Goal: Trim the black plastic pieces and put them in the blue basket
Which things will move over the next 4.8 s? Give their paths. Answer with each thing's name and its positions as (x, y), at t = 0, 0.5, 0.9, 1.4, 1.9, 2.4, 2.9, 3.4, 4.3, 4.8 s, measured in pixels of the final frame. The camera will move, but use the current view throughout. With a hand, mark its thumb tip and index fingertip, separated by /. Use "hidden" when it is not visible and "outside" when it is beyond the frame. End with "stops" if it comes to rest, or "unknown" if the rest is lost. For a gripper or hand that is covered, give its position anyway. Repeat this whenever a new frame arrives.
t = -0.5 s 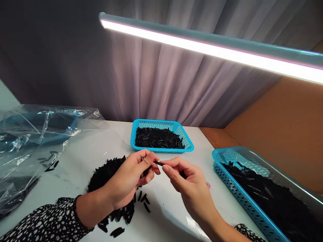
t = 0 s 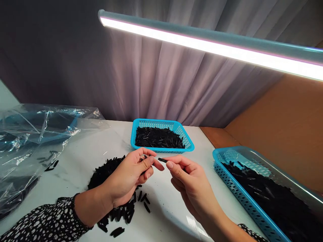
handful of black plastic pieces: (144, 160) (145, 156) (146, 163) (145, 161) (144, 159) (145, 165) (145, 172) (143, 160) (142, 161) (145, 158)
small bunch of black plastic pieces: (185, 173) (187, 172) (183, 175) (183, 175) (183, 175) (183, 176) hidden hidden (188, 161) (262, 162)
left hand: (159, 154)/(156, 156) (155, 159)/(157, 155) (162, 161)/(160, 160) (158, 157)/(157, 157) (156, 156)/(158, 155) (157, 156)/(161, 154) (160, 157)/(161, 158) (161, 154)/(157, 158) (163, 155)/(156, 159) (157, 156)/(159, 155)
right hand: (167, 160)/(163, 164) (167, 164)/(164, 162) (176, 155)/(177, 167) (163, 161)/(162, 171) (166, 161)/(161, 162) (172, 154)/(172, 164) (164, 159)/(167, 171) (167, 158)/(166, 165) (176, 166)/(182, 172) (250, 163)/(250, 167)

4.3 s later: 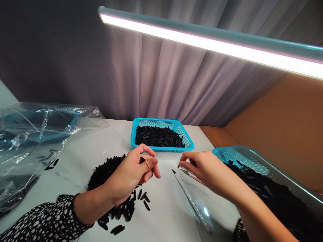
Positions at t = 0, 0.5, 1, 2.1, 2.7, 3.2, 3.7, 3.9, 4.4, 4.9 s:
white-handled craft knife: (191, 200) (191, 200) (191, 200) (191, 200) (191, 200) (191, 200) (191, 200) (191, 200) (191, 200) (236, 185)
handful of black plastic pieces: (143, 161) (145, 157) (143, 162) (145, 157) (144, 162) (144, 161) (142, 162) (141, 162) (149, 165) (149, 166)
small black plastic piece: hidden hidden (160, 162) (163, 157) (161, 164) (161, 164) (162, 160) (161, 159) (163, 166) (166, 169)
small bunch of black plastic pieces: (188, 161) (262, 161) hidden hidden hidden hidden hidden hidden hidden hidden
left hand: (163, 154)/(157, 159) (158, 155)/(159, 154) (159, 159)/(157, 156) (157, 149)/(149, 161) (163, 159)/(155, 172) (163, 155)/(155, 169) (162, 156)/(160, 162) (161, 156)/(155, 165) (160, 164)/(158, 171) (160, 164)/(159, 174)
right hand: (176, 166)/(182, 171) (250, 162)/(249, 166) (164, 158)/(160, 163) (167, 156)/(162, 155) (161, 166)/(156, 167) (164, 164)/(159, 163) (166, 163)/(162, 163) (169, 148)/(163, 158) (181, 172)/(182, 168) (209, 164)/(184, 153)

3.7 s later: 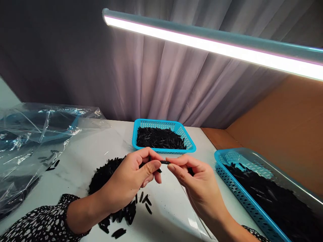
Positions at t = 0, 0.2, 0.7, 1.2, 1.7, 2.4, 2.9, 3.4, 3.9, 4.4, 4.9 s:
white-handled craft knife: (203, 224) (203, 224) (203, 224) (242, 189) (254, 184) (249, 183) (199, 206) (192, 204) (181, 204) (205, 203) (200, 203)
handful of black plastic pieces: (144, 163) (143, 163) (150, 166) (151, 168) (147, 164) hidden hidden hidden hidden (145, 164) (143, 166)
small black plastic piece: (165, 162) (163, 161) (165, 168) (168, 171) (164, 166) (162, 164) stops
left hand: (164, 158)/(162, 164) (163, 158)/(157, 167) (162, 165)/(159, 173) (163, 166)/(161, 176) (157, 162)/(157, 172) (155, 160)/(155, 172) (154, 161)/(157, 171) (155, 162)/(157, 172) (158, 163)/(155, 173) (156, 161)/(157, 169) (161, 161)/(157, 170)
right hand: (168, 164)/(164, 165) (171, 149)/(165, 160) (182, 174)/(183, 169) (213, 167)/(187, 154) (206, 154)/(183, 159) (188, 164)/(190, 165) (179, 187)/(173, 184) (174, 182)/(164, 184) (172, 184)/(162, 186) (181, 177)/(177, 181) (175, 180)/(171, 183)

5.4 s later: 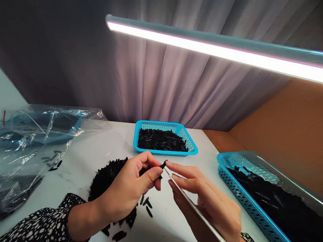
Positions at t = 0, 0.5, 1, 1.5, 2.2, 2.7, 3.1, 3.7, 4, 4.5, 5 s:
white-handled craft knife: (197, 210) (183, 213) (213, 205) (205, 208) (205, 205) (171, 186) (172, 203) (161, 211) stops
handful of black plastic pieces: (144, 171) (145, 175) (145, 174) (144, 172) (143, 168) (143, 168) (141, 163) (148, 169) (146, 165) (146, 173) (147, 172)
small black plastic piece: (164, 165) (162, 165) (163, 164) (164, 164) (163, 163) (160, 165) (158, 158) (164, 169) (162, 167) (162, 166) (162, 164)
left hand: (167, 165)/(159, 173) (167, 168)/(160, 176) (165, 165)/(158, 174) (168, 166)/(158, 175) (161, 163)/(156, 173) (161, 163)/(156, 173) (159, 158)/(152, 165) (165, 166)/(159, 174) (163, 160)/(154, 166) (157, 163)/(158, 163) (157, 159)/(161, 161)
right hand: (176, 184)/(171, 187) (175, 183)/(160, 171) (178, 176)/(181, 186) (178, 182)/(174, 183) (179, 180)/(175, 186) (177, 183)/(164, 183) (167, 175)/(167, 183) (167, 163)/(166, 168) (161, 167)/(160, 168) (164, 166)/(163, 172) (163, 164)/(162, 163)

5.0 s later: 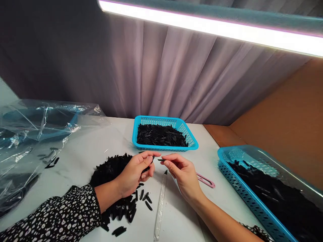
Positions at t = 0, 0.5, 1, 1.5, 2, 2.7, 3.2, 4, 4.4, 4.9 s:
handful of black plastic pieces: (145, 168) (144, 171) (146, 177) (145, 172) (145, 173) (148, 163) (148, 163) (147, 163) (146, 164) (146, 166)
left hand: (156, 155)/(160, 157) (155, 160)/(158, 155) (160, 164)/(158, 158) (159, 162)/(157, 157) (158, 166)/(156, 161) (160, 162)/(163, 160) (160, 162)/(158, 160) (158, 158)/(158, 155) (159, 161)/(156, 159) (160, 162)/(157, 160)
right hand: (162, 160)/(162, 159) (164, 159)/(164, 160) (160, 161)/(159, 168) (163, 159)/(160, 161) (163, 161)/(162, 166) (169, 157)/(171, 165) (161, 162)/(159, 164) (164, 161)/(162, 159) (166, 156)/(166, 169) (160, 161)/(163, 170)

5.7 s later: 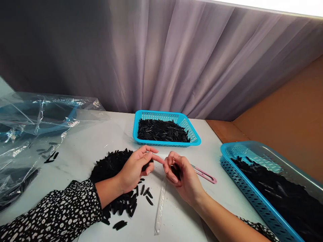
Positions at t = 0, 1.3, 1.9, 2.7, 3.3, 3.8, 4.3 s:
handful of black plastic pieces: (146, 165) (148, 163) (152, 160) (151, 162) (151, 163) (149, 164) (147, 163)
left hand: (156, 150)/(156, 154) (156, 149)/(150, 155) (158, 152)/(154, 157) (155, 158)/(155, 151) (157, 154)/(159, 149) (161, 157)/(156, 160) (158, 158)/(155, 165)
right hand: (170, 154)/(171, 167) (161, 159)/(162, 161) (170, 160)/(171, 165) (163, 157)/(164, 159) (162, 160)/(162, 161) (162, 160)/(163, 163) (164, 163)/(161, 166)

